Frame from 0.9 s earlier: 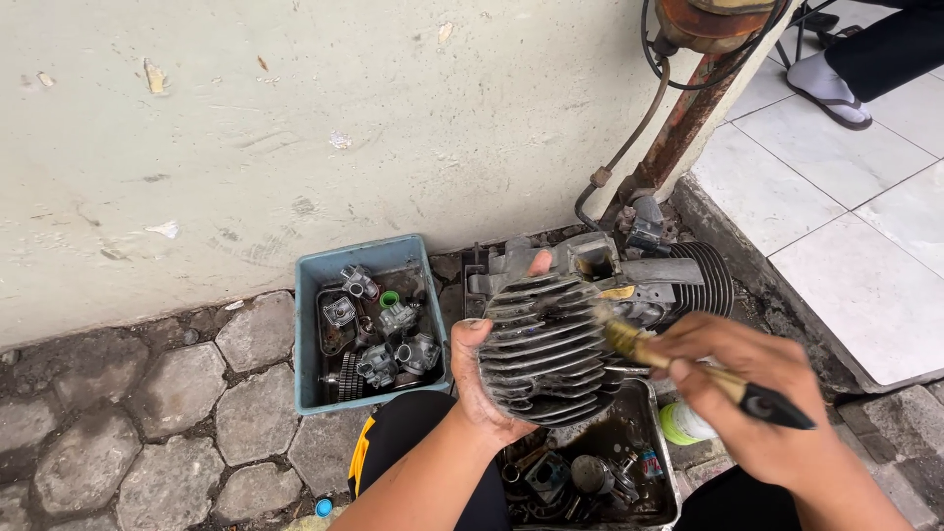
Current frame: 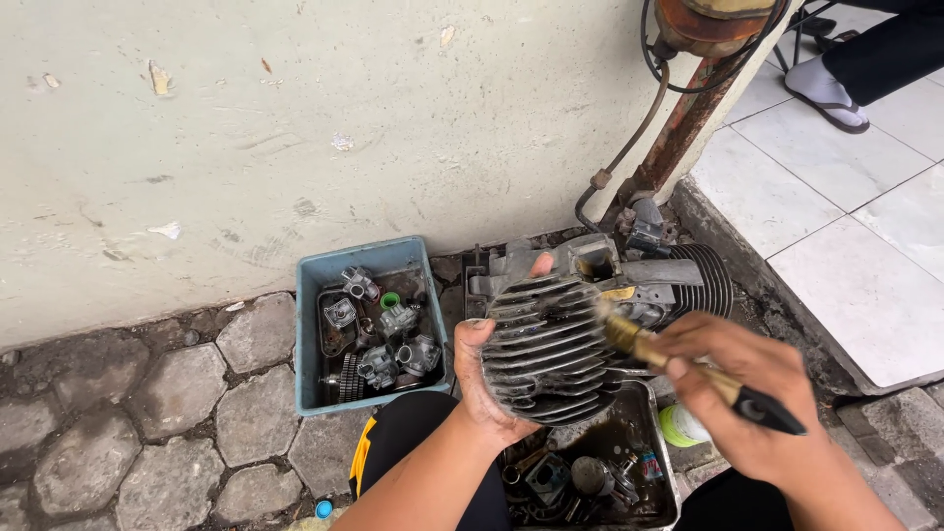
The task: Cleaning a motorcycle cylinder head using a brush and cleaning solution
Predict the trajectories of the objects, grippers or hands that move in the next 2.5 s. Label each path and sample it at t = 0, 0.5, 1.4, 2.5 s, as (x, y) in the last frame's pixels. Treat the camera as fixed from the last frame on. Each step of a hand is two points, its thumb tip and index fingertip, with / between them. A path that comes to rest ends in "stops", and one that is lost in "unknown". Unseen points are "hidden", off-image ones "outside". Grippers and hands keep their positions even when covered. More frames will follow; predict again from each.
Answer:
finned metal cylinder head: (546, 351) (549, 356) (563, 361) (563, 360)
wooden paintbrush with black tip: (699, 375) (740, 318) (746, 351) (700, 384)
left hand: (492, 321)/(549, 261) (498, 332)/(548, 260) (530, 346)/(557, 269) (537, 350)/(548, 275)
right hand: (673, 376)/(661, 370) (750, 293)/(715, 304) (706, 340)/(706, 343) (661, 377)/(657, 364)

